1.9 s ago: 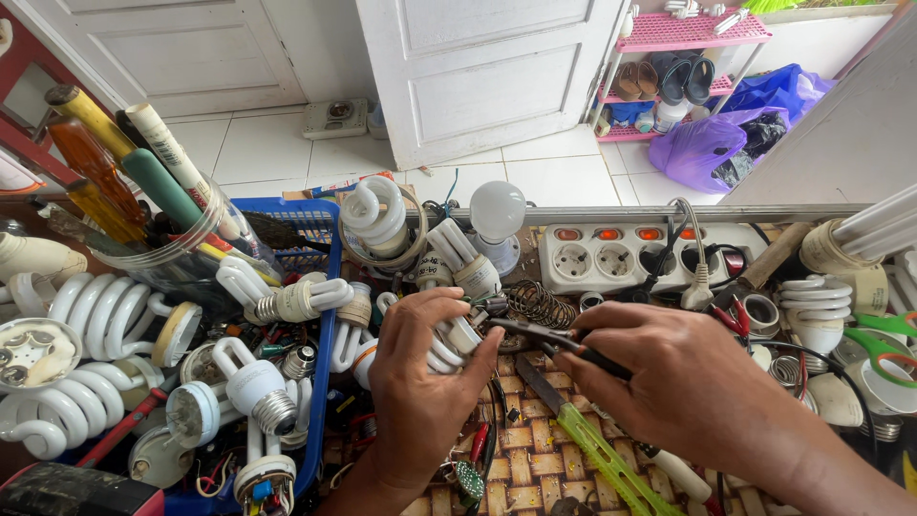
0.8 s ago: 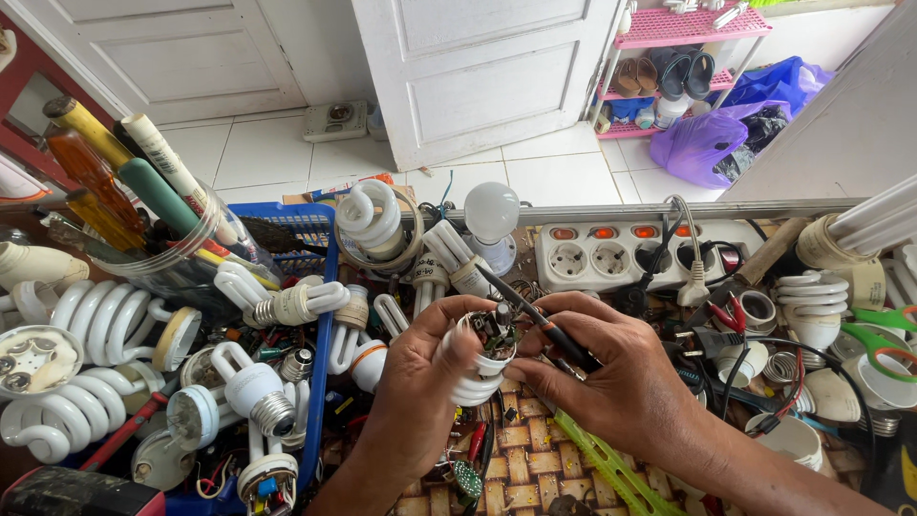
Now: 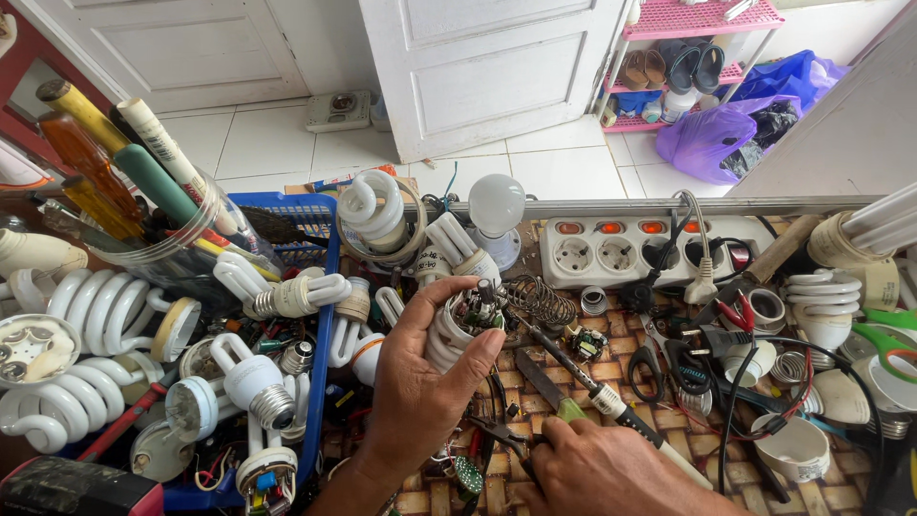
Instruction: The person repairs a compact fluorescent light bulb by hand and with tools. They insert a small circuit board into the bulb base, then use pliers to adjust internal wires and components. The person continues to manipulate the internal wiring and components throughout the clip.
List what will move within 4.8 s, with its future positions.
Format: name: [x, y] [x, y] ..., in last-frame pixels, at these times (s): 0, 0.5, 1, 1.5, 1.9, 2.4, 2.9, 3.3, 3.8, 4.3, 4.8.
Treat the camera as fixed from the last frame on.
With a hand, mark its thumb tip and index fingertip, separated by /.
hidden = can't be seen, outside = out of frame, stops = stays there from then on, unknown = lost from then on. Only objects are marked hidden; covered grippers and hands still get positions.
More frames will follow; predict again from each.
white spiral CFL bulb with open base: [456, 335] [483, 366] [487, 372] [489, 371] [492, 371] [491, 371] [487, 366] stops
black-handled needle-nose pliers: [513, 441] [528, 465] stops
small round circuit board: [480, 307] [522, 353] [530, 360] [534, 359] [532, 358] [529, 359] [518, 345] [517, 343] [514, 341] stops
left hand: [496, 334]/[480, 288] [544, 386]/[519, 322] [545, 394]/[524, 331] [531, 387]/[521, 334] [532, 385]/[518, 331] [533, 384]/[518, 333] [525, 375]/[510, 322] [529, 366]/[509, 324] [523, 362]/[501, 321] [525, 359]/[507, 320] [521, 357]/[497, 319]
right hand: [515, 485]/[558, 467] [564, 396]/[553, 319] [534, 376]/[522, 348] [535, 383]/[517, 350] [539, 365]/[520, 346] [539, 363]/[517, 345] [527, 365]/[524, 357] [523, 362]/[528, 357] [526, 367]/[518, 365] [523, 361]/[523, 350] [527, 372]/[515, 353]

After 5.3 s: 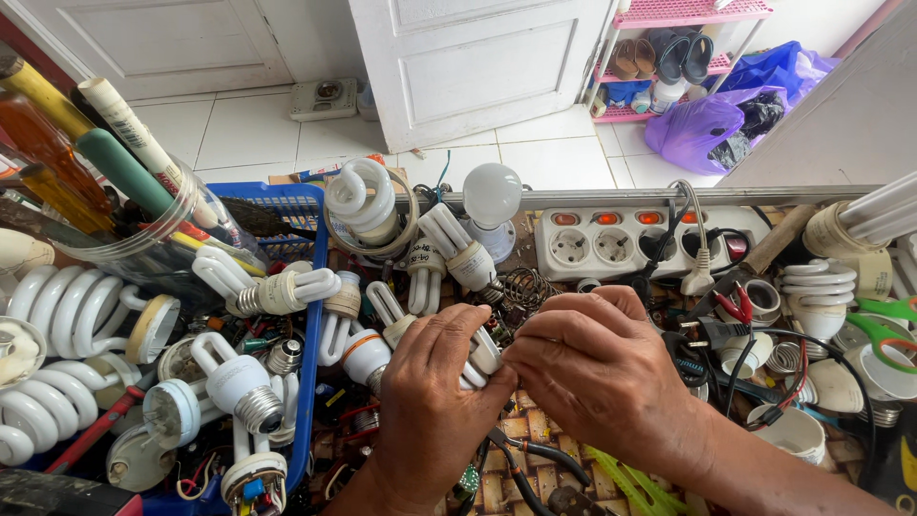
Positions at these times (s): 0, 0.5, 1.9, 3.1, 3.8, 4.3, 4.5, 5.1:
white spiral CFL bulb with open base: [477, 357] [482, 360] [479, 358] [450, 338] [438, 339] [428, 331] [428, 326] [422, 325]
black-handled needle-nose pliers: [521, 459] [521, 459] [521, 459] [523, 453] [539, 361] [515, 351] [512, 349] [512, 344]
small round circuit board: [502, 331] [505, 334] [500, 335] [478, 312] [465, 316] [453, 304] [448, 303] [441, 298]
left hand: [505, 354]/[487, 311] [522, 350]/[492, 315] [517, 350]/[488, 313] [488, 327]/[452, 297] [480, 331]/[441, 302] [460, 322]/[423, 289] [454, 315]/[422, 284] [453, 312]/[421, 283]
right hand: [512, 358]/[506, 352] [510, 351]/[517, 343] [505, 351]/[512, 343] [549, 451]/[568, 450] [545, 385]/[579, 386] [517, 373]/[530, 382] [516, 367]/[521, 396] [510, 359]/[534, 407]

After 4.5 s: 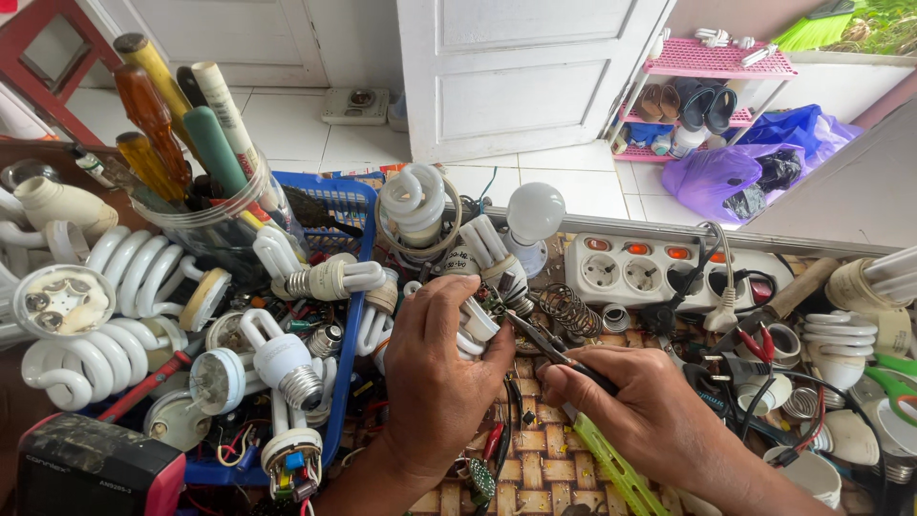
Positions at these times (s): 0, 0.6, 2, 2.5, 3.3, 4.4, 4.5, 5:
white spiral CFL bulb with open base: [474, 324] [469, 322] [486, 334] [496, 338] [495, 345] stops
black-handled needle-nose pliers: [553, 354] [548, 351] [562, 347] [580, 338] [571, 354] stops
small round circuit board: [496, 304] [489, 299] [510, 316] [519, 321] [521, 326] stops
left hand: [498, 317]/[475, 283] [497, 314]/[474, 282] [505, 335]/[503, 295] [530, 340]/[516, 304] [529, 340]/[515, 297] [535, 336]/[515, 299] stops
right hand: [553, 373]/[551, 403] [544, 365]/[562, 415] [568, 363]/[604, 371] [594, 366]/[624, 361] [590, 379]/[612, 371] [593, 378]/[612, 373] [592, 382]/[613, 374] [591, 381]/[615, 380]

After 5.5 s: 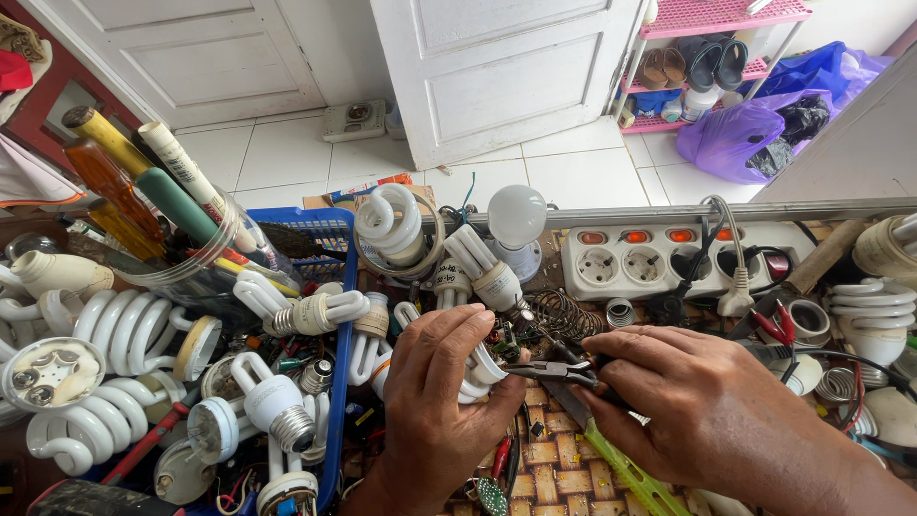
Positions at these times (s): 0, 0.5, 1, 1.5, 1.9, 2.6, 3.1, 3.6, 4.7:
black-handled needle-nose pliers: [563, 371] [566, 372] [579, 384] [566, 393] [565, 376] [563, 360] [567, 364] [566, 364] [538, 475]
small round circuit board: [504, 348] [508, 349] [515, 354] [511, 354] [502, 347] [506, 347] [510, 348] [509, 348] [528, 361]
left hand: [522, 353]/[490, 321] [523, 355]/[495, 323] [529, 366]/[505, 324] [524, 364]/[502, 330] [519, 357]/[487, 319] [521, 369]/[495, 322] [527, 368]/[501, 324] [522, 369]/[497, 323] [550, 379]/[513, 339]
right hand: [584, 397]/[604, 389] [584, 394]/[617, 396] [590, 398]/[653, 418] [584, 406]/[643, 456] [581, 402]/[609, 400] [584, 386]/[615, 377] [584, 389]/[610, 379] [583, 383]/[608, 368] [568, 480]/[594, 490]

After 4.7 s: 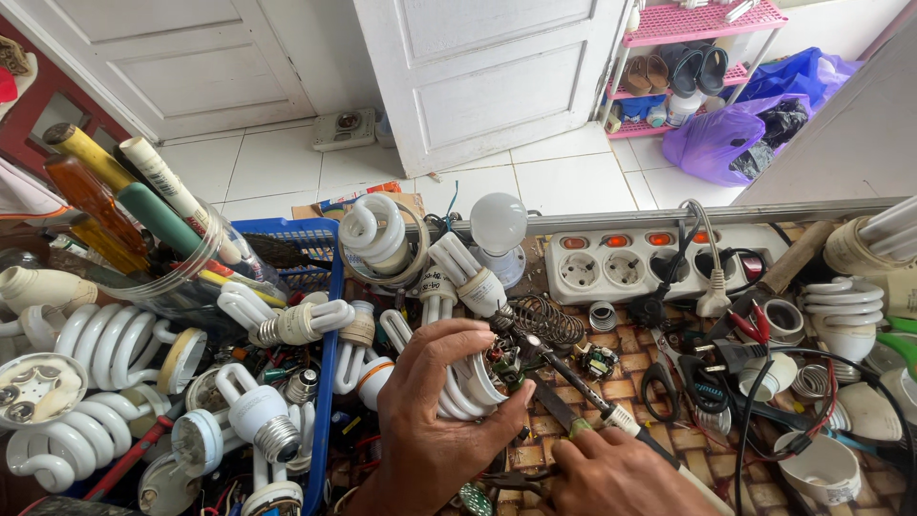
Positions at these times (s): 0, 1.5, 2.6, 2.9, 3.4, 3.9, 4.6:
white spiral CFL bulb with open base: [467, 386] [514, 446] [507, 431] [514, 435] [503, 438] [509, 436] [496, 411]
black-handled needle-nose pliers: [524, 479] [586, 485] stops
small round circuit board: [506, 365] [564, 458] [548, 446] [544, 450] [523, 441] [533, 442] [518, 408]
left hand: [528, 382]/[490, 344] [558, 496]/[562, 428] [540, 469]/[552, 416] [533, 469]/[538, 416] [494, 425]/[531, 400] [498, 421]/[532, 401] [519, 461]/[517, 374]
right hand: [554, 483]/[580, 492] [579, 416]/[565, 421] [611, 343]/[598, 364] [597, 386]/[565, 367] [567, 414]/[555, 406] [576, 396]/[558, 403] [555, 390]/[549, 389]

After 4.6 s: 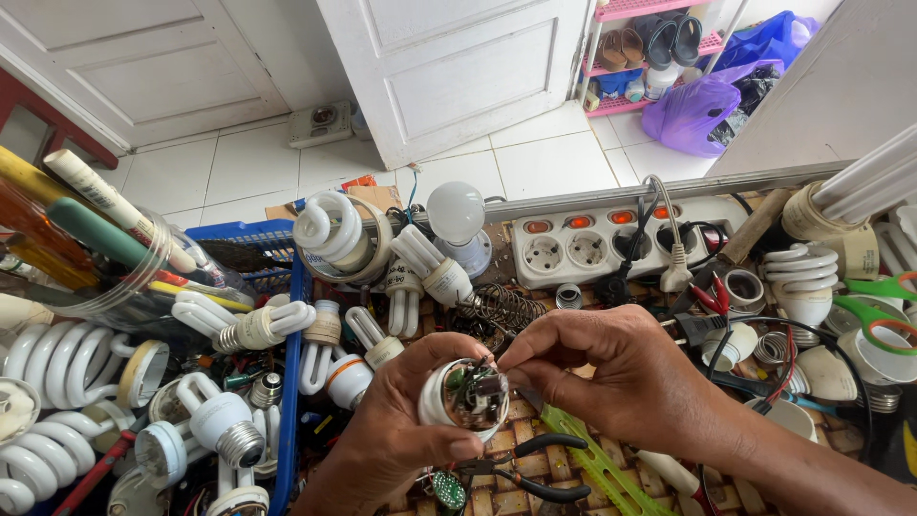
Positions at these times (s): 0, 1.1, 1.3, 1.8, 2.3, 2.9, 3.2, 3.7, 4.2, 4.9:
white spiral CFL bulb with open base: [456, 397] [489, 401] [494, 405] [509, 411] [503, 410] [502, 408] [504, 409] stops
small round circuit board: [477, 393] [504, 394] [512, 396] [531, 399] [527, 398] [527, 398] [528, 400] stops
black-handled scissors: hidden hidden hidden [637, 362] [637, 362] [637, 362] [637, 362] [640, 346] [664, 314] [685, 267]
left hand: [477, 445]/[477, 359] [523, 436]/[512, 364] [531, 436]/[520, 369] [548, 435]/[532, 372] [544, 430]/[527, 371] [544, 428]/[525, 370] [544, 431]/[527, 371] stops
right hand: [511, 372]/[505, 372] [530, 349]/[530, 358] [543, 347]/[537, 353] [635, 320]/[620, 321] [640, 331]/[665, 348] [620, 331]/[622, 317] [640, 358]/[644, 372] [644, 400]/[662, 386] [688, 351]/[667, 322] [647, 327]/[654, 334]

